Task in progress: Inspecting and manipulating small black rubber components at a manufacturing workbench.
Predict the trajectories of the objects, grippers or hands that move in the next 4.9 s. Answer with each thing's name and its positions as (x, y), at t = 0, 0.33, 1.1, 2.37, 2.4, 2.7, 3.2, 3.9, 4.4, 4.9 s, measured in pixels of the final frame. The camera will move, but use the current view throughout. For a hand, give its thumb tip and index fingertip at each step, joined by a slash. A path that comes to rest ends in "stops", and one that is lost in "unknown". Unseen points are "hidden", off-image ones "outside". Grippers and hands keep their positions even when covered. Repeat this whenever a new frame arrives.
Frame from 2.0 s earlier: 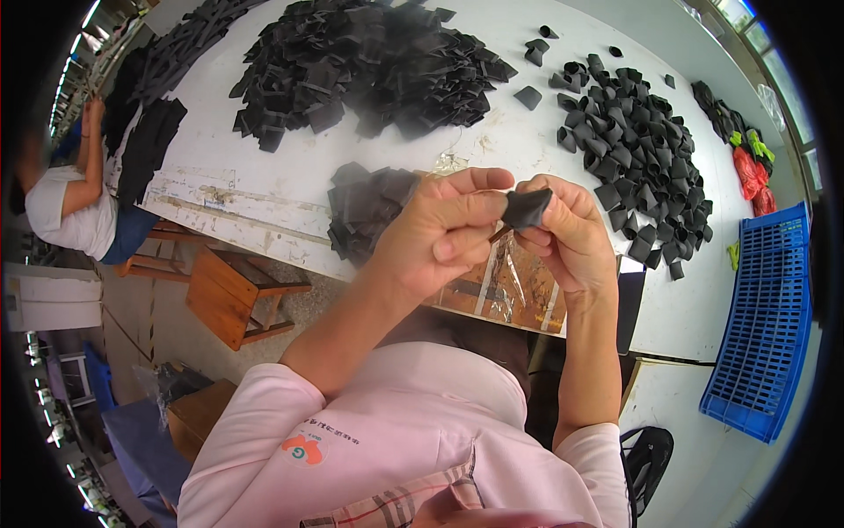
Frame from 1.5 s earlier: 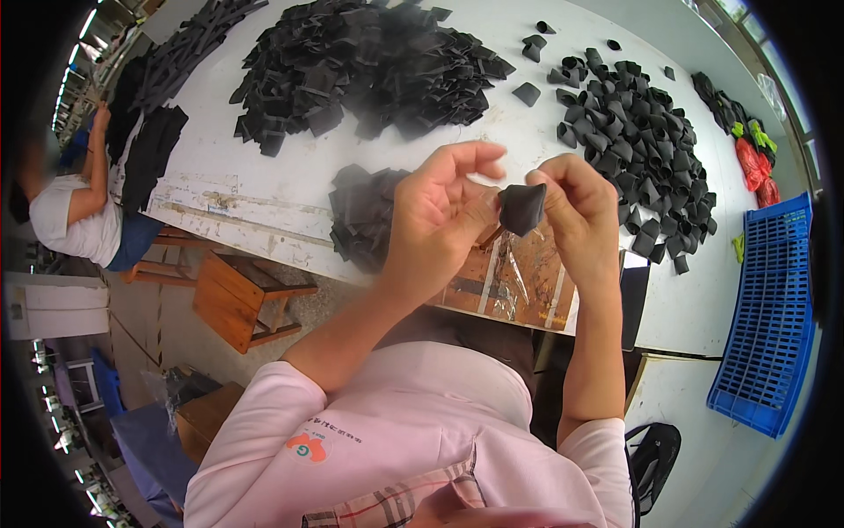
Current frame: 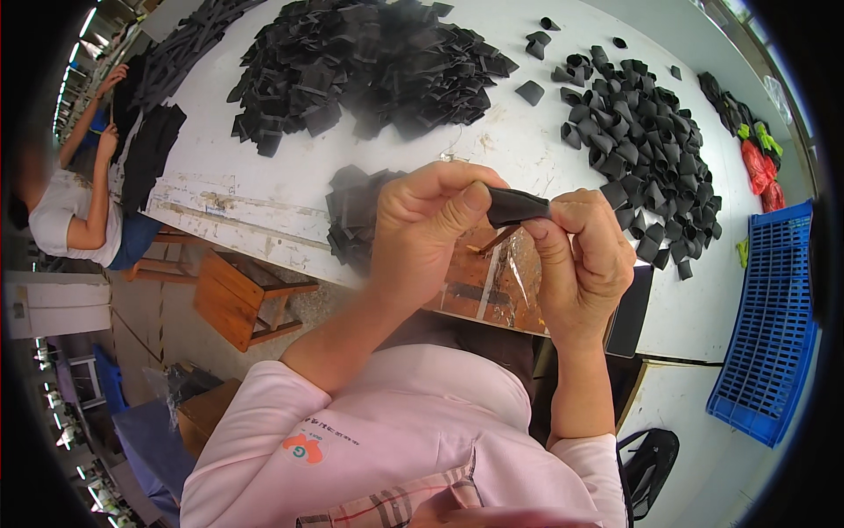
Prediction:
small black rubber sleeve: (516, 206) (521, 197) (521, 210) (533, 204) (535, 205) (656, 171) hidden hidden hidden hidden
small black rubber sleeve: hidden hidden hidden hidden hidden hidden (347, 161) (506, 281) (510, 290) (506, 291)
left hand: (474, 188)/(496, 175) (508, 213)/(514, 198) (503, 219)/(505, 217) (521, 202)/(525, 196) (520, 204)/(521, 199) (420, 162)/(422, 155) (333, 151)/(329, 151) (478, 255)/(490, 255) (493, 288)/(498, 284) (488, 289)/(492, 288)
right hand: (531, 217)/(537, 212) (532, 218)/(545, 213) (526, 221)/(540, 215) (530, 220)/(546, 227) (531, 218)/(549, 229) (662, 193)/(633, 183) (536, 260)/(524, 268) (520, 278)/(510, 286) (529, 279)/(517, 290) (518, 278)/(509, 287)

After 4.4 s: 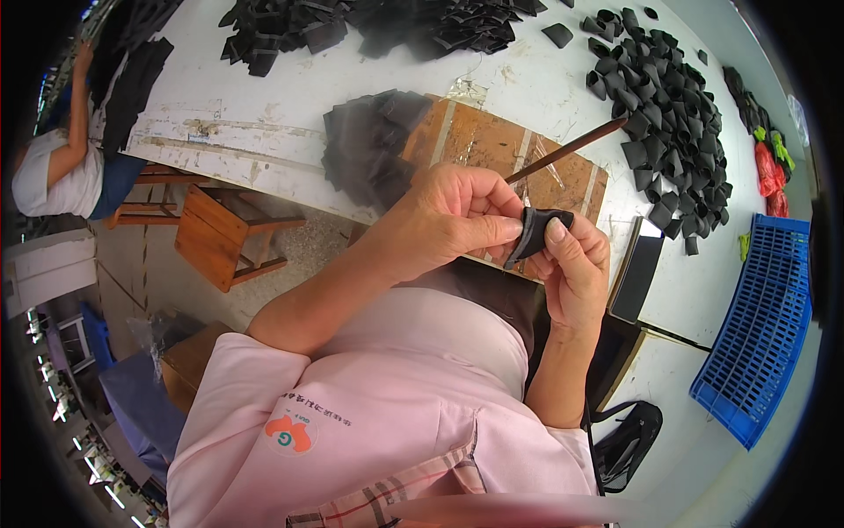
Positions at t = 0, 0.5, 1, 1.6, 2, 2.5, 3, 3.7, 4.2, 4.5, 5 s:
small black rubber sleeve: (535, 231) (529, 232) (521, 228) (515, 197) (511, 216) (557, 185) (579, 140) (577, 136) (576, 143) (589, 146) (565, 114)
left hand: (519, 226)/(522, 222) (512, 227)/(514, 226) (506, 219)/(500, 216) (510, 209)/(502, 196) (498, 210)/(501, 192) (525, 168)/(532, 142) (564, 146)/(573, 104) (538, 108)/(554, 89) (553, 131)/(557, 106) (579, 137)/(595, 69) (519, 72)/(540, 73)
right hand: (556, 222)/(541, 232) (543, 219)/(530, 229) (518, 223)/(524, 218) (517, 217)/(526, 205) (525, 208)/(521, 208) (598, 156)/(577, 189) (613, 105)/(590, 143) (615, 112)/(583, 123) (597, 111)/(569, 141) (628, 155)/(620, 140) (590, 149)/(596, 140)

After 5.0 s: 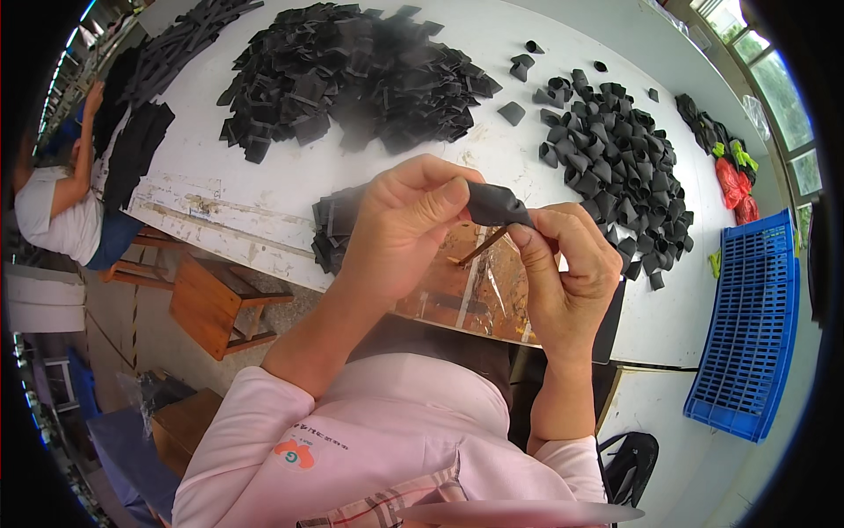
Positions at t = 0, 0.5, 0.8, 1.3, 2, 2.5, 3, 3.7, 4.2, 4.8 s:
small black rubber sleeve: (496, 206) (511, 219) (498, 217) (505, 212) (500, 217) (512, 212) (639, 143) (533, 191) stops
left hand: (457, 180)/(475, 176) (511, 214)/(526, 200) (496, 217)/(510, 205) (504, 204)/(514, 189) (503, 210)/(509, 206) (498, 207)/(509, 202) (401, 199)/(386, 186) (446, 298)/(456, 290) (466, 282)/(470, 280) (473, 275)/(469, 269)
right hand: (521, 228)/(525, 220) (511, 241)/(515, 223) (513, 230)/(511, 221) (513, 234)/(515, 222) (508, 228)/(509, 219) (511, 230)/(515, 226) (643, 174)/(603, 165) (476, 271)/(459, 273) (491, 273)/(475, 275) (484, 280)/(489, 275)

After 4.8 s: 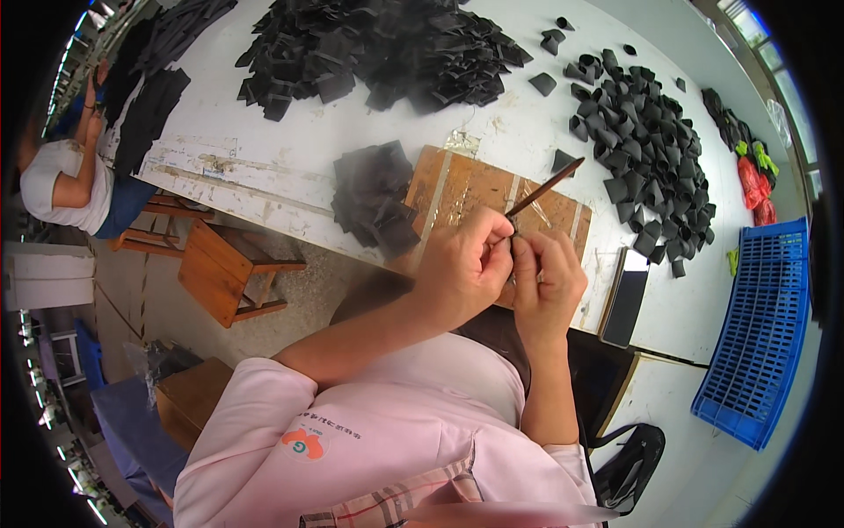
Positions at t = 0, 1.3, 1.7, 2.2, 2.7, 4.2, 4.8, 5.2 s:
small black rubber sleeve: (512, 234) (565, 229) (555, 240) (557, 181) (546, 180) (532, 170) (510, 145) (481, 139)
left hand: (507, 241)/(503, 234) (551, 224)/(552, 227) (529, 215)/(527, 211) (526, 149)/(537, 134) (525, 156)/(523, 152) (510, 143)/(513, 148) (491, 125)/(498, 124) (454, 124)/(469, 124)
right hand: (518, 247)/(524, 242) (588, 207)/(577, 210) (596, 232)/(572, 231) (589, 163)/(573, 190) (564, 163)/(549, 192) (556, 165)/(534, 184) (541, 140)/(515, 169) (522, 143)/(498, 182)

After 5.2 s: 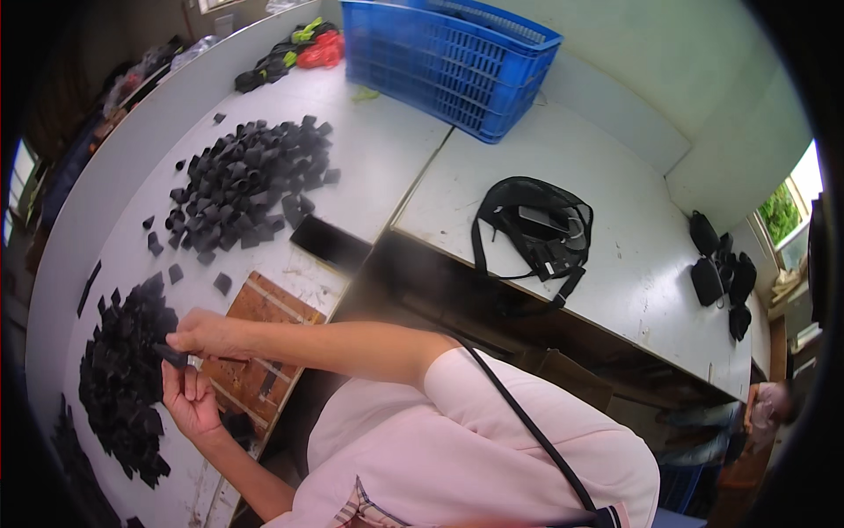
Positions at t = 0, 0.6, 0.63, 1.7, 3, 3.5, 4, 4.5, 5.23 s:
small black rubber sleeve: (171, 355) (186, 328) (185, 327) (180, 328) (172, 336) (169, 341) (176, 335) (180, 344) (192, 360)
left hand: (167, 363)/(168, 355) (181, 343)/(179, 338) (180, 343)/(177, 336) (172, 332)/(169, 326) (155, 356)/(158, 345) (155, 364)/(158, 354) (174, 334)/(170, 330) (172, 344)/(174, 346) (190, 356)/(199, 366)
right hand: (167, 339)/(191, 357) (181, 311)/(193, 330) (180, 311)/(192, 331) (190, 343)/(185, 325) (180, 327)/(182, 324) (178, 330)/(179, 326) (192, 332)/(187, 326) (192, 347)/(187, 340) (201, 355)/(192, 347)

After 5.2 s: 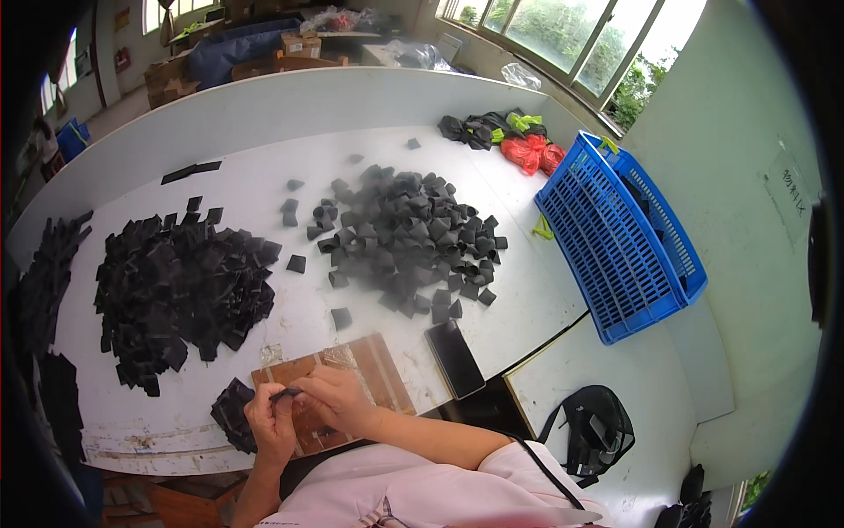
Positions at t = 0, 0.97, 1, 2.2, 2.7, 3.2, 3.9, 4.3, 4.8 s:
small black rubber sleeve: (286, 393) (345, 348) (349, 339) (355, 388) (357, 390) hidden hidden hidden hidden
small black rubber sleeve: hidden hidden hidden hidden hidden hidden (259, 406) (333, 427) (345, 406)
left hand: (289, 392)/(286, 397) (302, 397)/(307, 400) (303, 397)/(306, 398) (327, 403)/(333, 400) (346, 397)/(347, 398) (255, 410)/(240, 402) (252, 419)/(255, 418) (310, 424)/(321, 432) (343, 412)/(339, 413)
right hand: (300, 396)/(296, 386) (351, 359)/(343, 376) (355, 352)/(346, 373) (363, 379)/(356, 378) (363, 390)/(365, 391) (406, 300)/(389, 303) (341, 428)/(336, 424) (343, 426)/(334, 415) (354, 410)/(351, 400)

